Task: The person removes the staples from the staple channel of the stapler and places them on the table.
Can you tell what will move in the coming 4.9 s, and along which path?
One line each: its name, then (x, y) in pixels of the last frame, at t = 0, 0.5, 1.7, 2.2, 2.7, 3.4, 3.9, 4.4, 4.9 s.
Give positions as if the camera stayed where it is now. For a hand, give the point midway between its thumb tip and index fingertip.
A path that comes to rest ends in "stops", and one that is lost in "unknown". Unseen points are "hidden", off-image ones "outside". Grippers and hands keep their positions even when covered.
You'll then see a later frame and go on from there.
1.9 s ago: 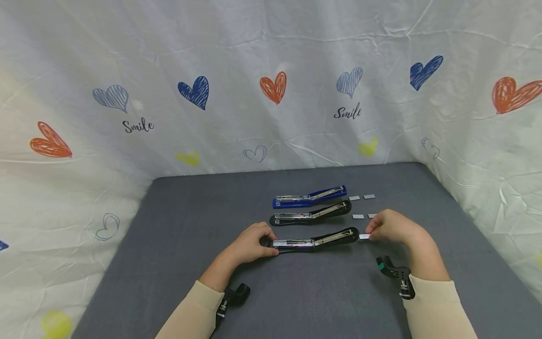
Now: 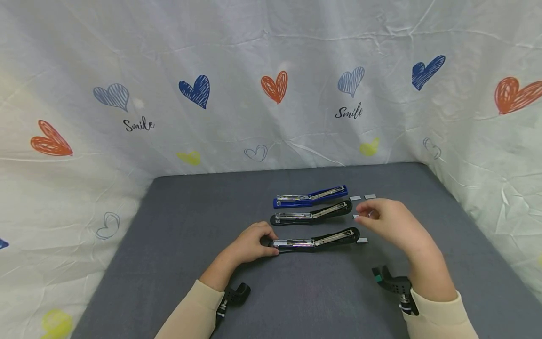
silver staple strip: (281, 243) (281, 243) (281, 243) (281, 243) (280, 242) (280, 241) (284, 234) (295, 226) (317, 218)
right hand: (353, 217) (331, 218) (285, 249) (285, 248) (281, 242) (281, 239) (287, 234) (300, 227) (320, 220)

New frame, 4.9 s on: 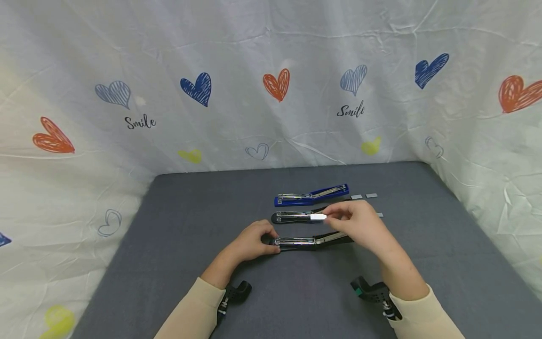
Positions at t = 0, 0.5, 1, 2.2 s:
silver staple strip: (318, 217) (341, 212) (366, 213) (382, 236)
right hand: (322, 219) (344, 213) (369, 214) (387, 236)

